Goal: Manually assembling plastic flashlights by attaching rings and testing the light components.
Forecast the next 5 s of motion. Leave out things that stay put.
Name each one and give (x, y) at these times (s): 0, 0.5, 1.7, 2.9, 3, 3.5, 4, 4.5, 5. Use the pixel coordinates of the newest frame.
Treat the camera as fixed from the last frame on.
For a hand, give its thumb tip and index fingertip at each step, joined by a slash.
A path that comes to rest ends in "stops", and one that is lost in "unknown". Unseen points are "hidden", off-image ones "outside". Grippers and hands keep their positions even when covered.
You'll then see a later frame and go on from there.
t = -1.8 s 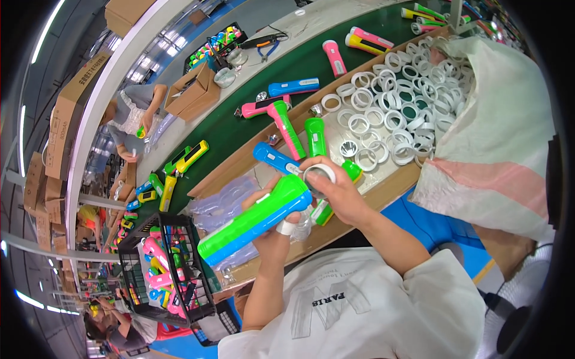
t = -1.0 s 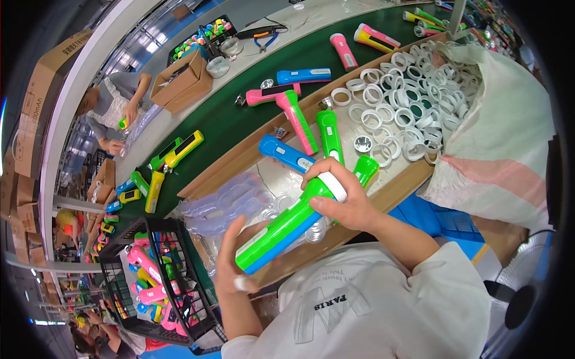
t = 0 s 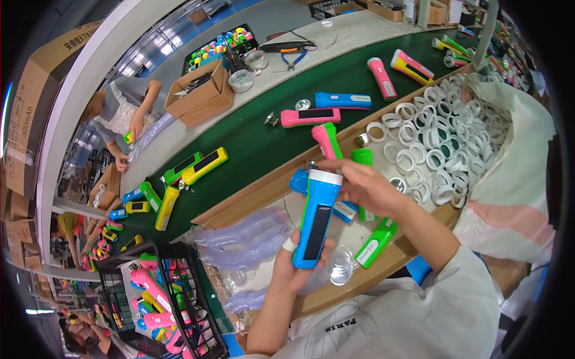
green and blue flashlight: (316, 220) (272, 188) (303, 107) stops
white plastic ring: (325, 177) (260, 150) (303, 122) stops
blue and pink flashlight: (343, 101) (343, 101) (343, 101) (343, 101) (343, 101) (337, 88) (285, 134) (258, 144) (275, 178)
white plastic ring: hidden hidden hidden (343, 178) (350, 174) (364, 160) (350, 178) (329, 196) (330, 208)
left hand: (293, 233)/(318, 224) (304, 231)/(278, 200) (322, 248)/(320, 244) (316, 116)/(313, 104) (331, 105)/(333, 89) (334, 119)/(336, 102) (270, 163)/(279, 147) (292, 186)/(271, 153) (317, 213)/(300, 188)
right hand: (343, 166)/(318, 166) (377, 154)/(375, 136) (389, 142)/(390, 139) (342, 198)/(344, 152) (343, 195)/(347, 151) (357, 179)/(365, 140) (343, 199)/(346, 160) (326, 218)/(325, 170) (329, 233)/(327, 191)

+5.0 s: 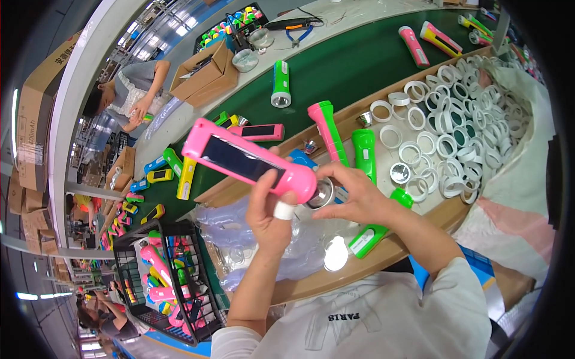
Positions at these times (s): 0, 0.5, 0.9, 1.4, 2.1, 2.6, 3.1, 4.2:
blue and pink flashlight: (249, 162) (292, 198) (314, 262) (316, 214) (316, 246) (321, 235) (314, 253) (331, 101)
white plastic ring: (320, 192) (349, 178) (345, 181) (339, 185) (325, 215) (329, 208) (319, 211) (344, 65)
left hand: (300, 197)/(280, 171) (293, 232)/(244, 200) (297, 280)/(309, 235) (292, 255)/(304, 217) (334, 271)/(314, 235) (328, 252)/(310, 225) (316, 265)/(327, 248) (321, 123)/(311, 101)
right hand: (318, 218)/(317, 174) (329, 180)/(321, 155) (338, 249)/(316, 226) (338, 178)/(323, 178) (318, 216)/(320, 201) (321, 211)/(323, 194) (331, 199)/(312, 195) (374, 137)/(377, 125)

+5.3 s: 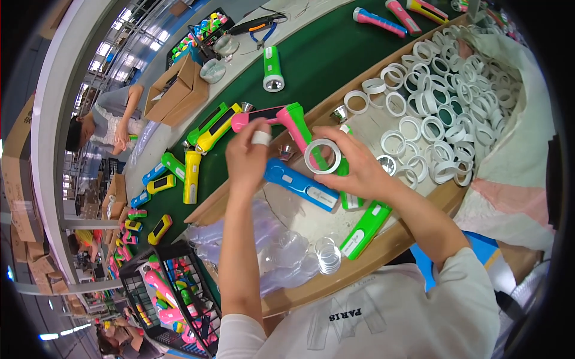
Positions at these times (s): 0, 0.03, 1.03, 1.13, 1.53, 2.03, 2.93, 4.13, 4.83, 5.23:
pink and green flashlight: (258, 118) (260, 116) (269, 197) (268, 202) (274, 202) (269, 231) (299, 245) (316, 272) (321, 246) (327, 230)
white plastic ring: (323, 156) (323, 155) (318, 167) (315, 173) (316, 183) (317, 207) (323, 225) (320, 247) (324, 209) (333, 188)
left hand: (271, 134)/(270, 127) (262, 127)/(259, 119) (273, 235)/(254, 192) (267, 234)/(255, 198) (256, 237)/(262, 209) (261, 256)/(260, 222) (292, 267)/(295, 246) (334, 286)/(312, 260) (319, 264)/(322, 243) (329, 245)/(326, 228)
right hand: (323, 179)/(316, 132) (323, 177)/(318, 129) (320, 188)/(311, 141) (318, 195)/(307, 147) (317, 205)/(312, 169) (323, 230)/(300, 174) (308, 201)/(296, 209) (310, 260)/(318, 241) (333, 207)/(315, 195) (325, 188)/(321, 168)

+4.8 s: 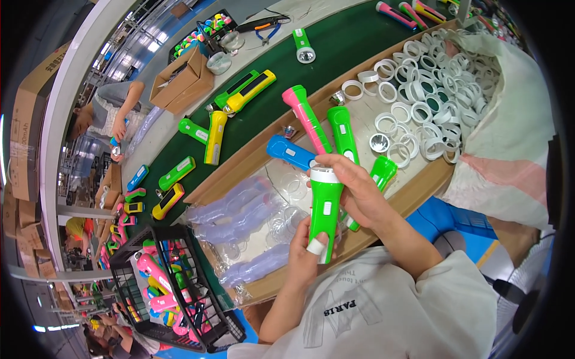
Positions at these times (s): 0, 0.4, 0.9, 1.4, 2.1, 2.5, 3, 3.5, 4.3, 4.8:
pink and green flashlight: (324, 212) (330, 194) (316, 49) (325, 49) stops
white plastic ring: (327, 173) (335, 152) (296, 36) (301, 52) stops
yellow and green flashlight: (251, 91) (251, 91) (251, 91) (251, 91) (268, 77) (267, 83) (234, 130) (244, 173) (243, 204) (280, 204)
white plastic ring: (352, 90) (352, 90) (359, 96) (316, 138) (312, 140) (310, 146) (301, 156) (309, 174) (317, 174) (330, 162)
left hand: (323, 230)/(323, 215) (331, 212)/(326, 199) (270, 147)/(271, 140) (294, 194)/(292, 185) (257, 94)/(250, 81) (262, 107)/(248, 95) (257, 152)/(260, 138) (291, 178)/(270, 161) (299, 209)/(277, 182) (335, 194)/(298, 170)
right hand: (336, 165)/(317, 162) (327, 153)/(322, 140) (358, 105)/(359, 98) (320, 153)/(312, 126) (318, 161)/(306, 123) (316, 166)/(303, 128) (305, 178)/(297, 135) (308, 196)/(299, 160) (321, 187)/(307, 170) (316, 173)/(301, 151)

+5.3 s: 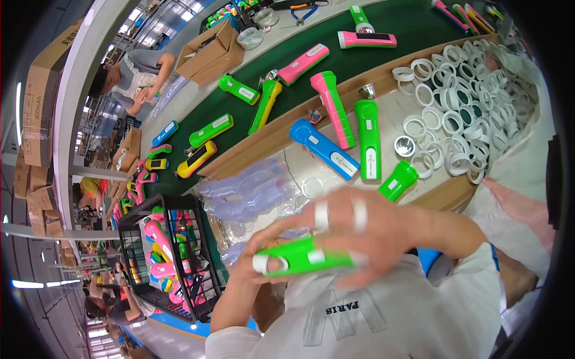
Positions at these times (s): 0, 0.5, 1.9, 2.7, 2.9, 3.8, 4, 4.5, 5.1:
yellow and green flashlight: (307, 256) (337, 211) (353, 240) (302, 98) (378, 147) (352, 193) (276, 117) (275, 70) (275, 70)
white plastic ring: (358, 253) hidden (366, 207) (309, 57) (385, 111) (364, 150) (276, 83) (253, 65) (253, 65)
white plastic ring: hidden hidden hidden hidden hidden hidden hidden (390, 116) (356, 124)
left hand: (277, 259)/(299, 217) (318, 236)/(318, 198) (362, 264)/(351, 234) (274, 97)/(308, 98) (334, 151)/(378, 159) (357, 216)/(350, 197) (282, 134)/(273, 119) (316, 193)/(321, 177) (324, 76)/(323, 63)
right hand: (335, 276)/(315, 246) (363, 167)/(342, 173) (358, 219)/(370, 202) (404, 128)/(412, 119) (424, 113)/(386, 99) (361, 153)/(368, 129) (399, 135)/(410, 126) (387, 135)/(394, 125) (354, 145)/(358, 98)

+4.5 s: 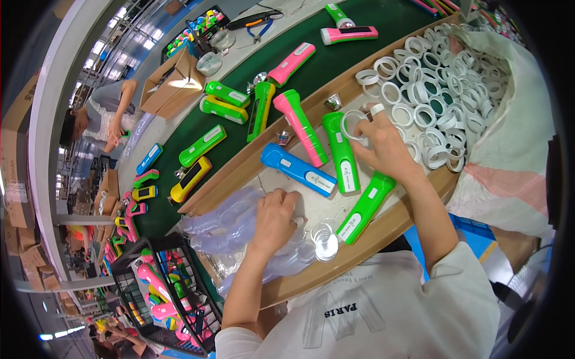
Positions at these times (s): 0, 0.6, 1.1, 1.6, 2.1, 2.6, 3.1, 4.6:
pink and green flashlight: (292, 64) (292, 64) (297, 56) (258, 61) (231, 135) (239, 177) (272, 231) (308, 217)
white plastic ring: (356, 125) (322, 142) (326, 129) (322, 132) (311, 167) (318, 197) (329, 192) hidden
left hand: (296, 214)/(298, 197) (282, 98)/(279, 85) (295, 73)/(278, 67) (280, 108)/(277, 81) (285, 179)/(247, 140) (282, 217)/(281, 157) (274, 270)/(246, 197) (304, 247)/(306, 225)
right hand: (355, 144)/(361, 133) (324, 163)/(320, 115) (324, 153)/(324, 108) (321, 156)/(324, 106) (315, 194)/(304, 142) (314, 222)/(302, 169) (309, 211)/(301, 177) (319, 173)/(313, 176)

